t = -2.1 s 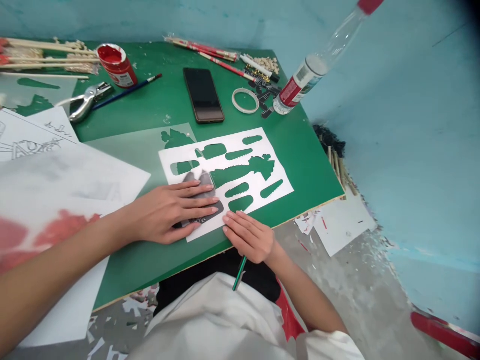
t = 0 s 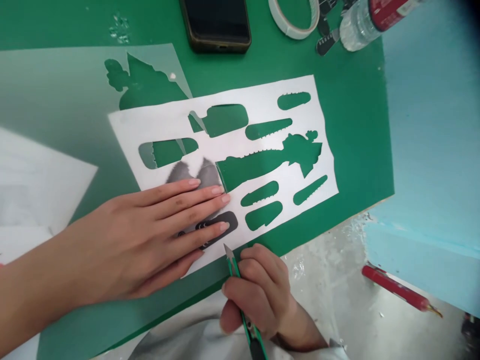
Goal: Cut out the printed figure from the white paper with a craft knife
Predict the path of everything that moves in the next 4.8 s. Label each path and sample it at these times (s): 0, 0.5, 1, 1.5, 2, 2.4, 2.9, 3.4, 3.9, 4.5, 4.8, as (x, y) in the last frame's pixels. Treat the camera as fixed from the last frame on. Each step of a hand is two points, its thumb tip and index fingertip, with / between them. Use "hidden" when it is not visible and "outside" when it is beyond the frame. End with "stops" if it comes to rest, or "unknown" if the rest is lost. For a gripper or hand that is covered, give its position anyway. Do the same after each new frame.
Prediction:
green craft knife: (246, 315) (237, 315) (215, 327) (210, 325) (216, 323) (203, 320) (236, 326) hidden (296, 268) hidden (382, 307)
left hand: (195, 254)/(231, 225) (197, 253)/(230, 224) (192, 250)/(228, 225) (195, 252)/(226, 225) (195, 254)/(226, 225) (196, 253)/(226, 225) (195, 250)/(227, 226) (194, 245)/(228, 228) (192, 246)/(226, 230) (191, 241)/(227, 230) (192, 240)/(229, 228)
right hand: (223, 324)/(226, 293) (212, 311)/(222, 290) (193, 314)/(208, 283) (193, 303)/(204, 284) (193, 299)/(205, 277) (180, 308)/(200, 287) (210, 314)/(207, 277) (349, 290)/(323, 273) unknown

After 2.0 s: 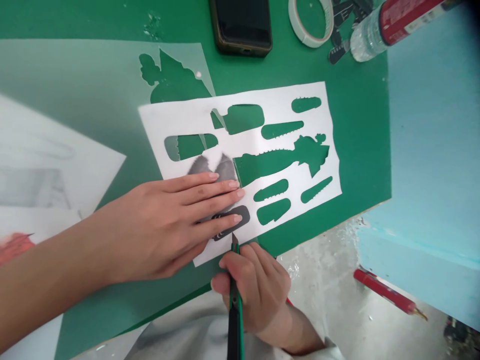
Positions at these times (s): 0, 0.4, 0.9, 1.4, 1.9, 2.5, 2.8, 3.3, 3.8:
green craft knife: (235, 305) (222, 303) (255, 308) hidden (329, 246) hidden (393, 288) (333, 255) (332, 249)
left hand: (212, 243)/(241, 217) (213, 243)/(241, 218) (213, 240)/(242, 218) (211, 235)/(243, 221) (209, 236)/(241, 223) (208, 232)/(241, 223) (209, 231)/(243, 221) (214, 251)/(244, 221) (216, 256)/(240, 217)
right hand: (215, 282)/(221, 266) (204, 290)/(215, 275) (233, 296)/(223, 265) (365, 273)/(343, 256) unknown

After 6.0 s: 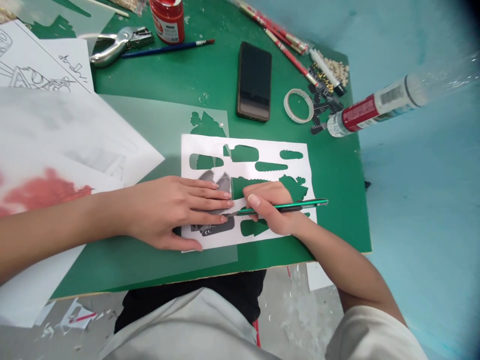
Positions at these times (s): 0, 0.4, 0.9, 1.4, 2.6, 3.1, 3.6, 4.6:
green craft knife: (279, 207) (279, 207) (270, 234) (261, 238) (265, 247) (263, 240) stops
left hand: (201, 246)/(228, 221) (201, 245)/(229, 220) (201, 246)/(224, 222) (205, 238)/(217, 223) stops
right hand: (248, 198)/(262, 222) (247, 198)/(262, 222) (225, 229)/(252, 238) (214, 226)/(239, 241) (214, 236)/(233, 236) (212, 236)/(234, 232) (216, 237)/(233, 235) (217, 242)/(228, 234)

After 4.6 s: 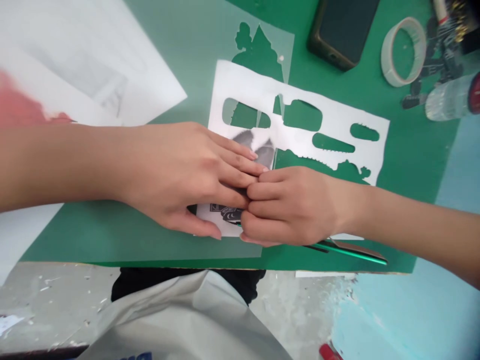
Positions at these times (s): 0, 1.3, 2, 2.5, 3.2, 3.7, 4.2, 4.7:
green craft knife: (315, 244) (316, 242) (320, 239) (320, 239) (322, 240) (324, 239) (327, 239) (330, 238)
left hand: (224, 226)/(244, 208) (223, 235)/(250, 208) (225, 234)/(251, 206) (223, 234)/(249, 207) (224, 234)/(253, 207) stops
right hand: (241, 231)/(255, 223) (245, 230)/(258, 222) (247, 229)/(259, 220) (249, 229)/(260, 220) (251, 228)/(265, 221) (253, 229)/(265, 221) (255, 229)/(269, 223) (258, 230)/(272, 223)

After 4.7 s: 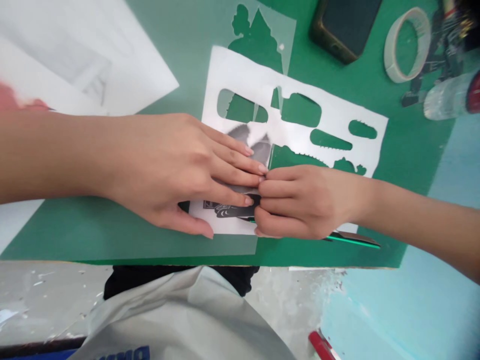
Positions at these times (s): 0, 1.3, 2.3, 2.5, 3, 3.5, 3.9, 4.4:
green craft knife: (324, 236) (358, 304) (223, 304) (222, 297) (219, 296) (218, 292) (212, 288) (210, 287)
left hand: (213, 228)/(248, 200) (216, 225)/(252, 202) (218, 230)/(253, 201) (219, 233)/(255, 201) (220, 235)/(256, 201) (218, 233)/(256, 201) (219, 231)/(256, 200) (221, 211)/(257, 201)
right hand: (252, 227)/(267, 220) (279, 237)/(288, 271) (229, 243)/(215, 270) (226, 243)/(212, 266) (222, 241)/(208, 262) (225, 238)/(208, 266) (221, 237)/(202, 268) (220, 236)/(201, 264)

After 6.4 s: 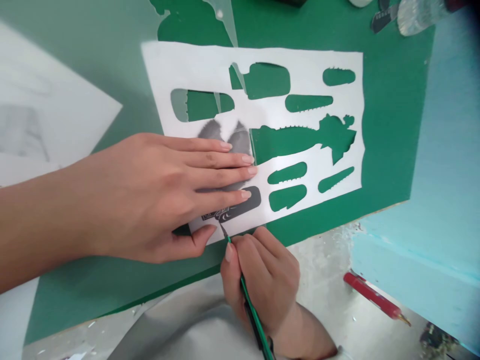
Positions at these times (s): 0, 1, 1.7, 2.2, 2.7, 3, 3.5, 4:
green craft knife: (246, 295) (248, 297) (294, 266) (293, 263) (294, 262) (302, 255) (302, 244) (304, 242)
left hand: (222, 223)/(249, 194) (220, 221)/(249, 194) (218, 220)/(249, 194) (218, 220)/(248, 196) (217, 219)/(244, 196) stops
right hand: (231, 241)/(228, 270) (230, 244)/(227, 269) (235, 233)/(260, 242) (236, 232)/(261, 241) (237, 232)/(261, 241) (239, 232)/(261, 231) (238, 231)/(258, 225) (238, 232)/(262, 224)

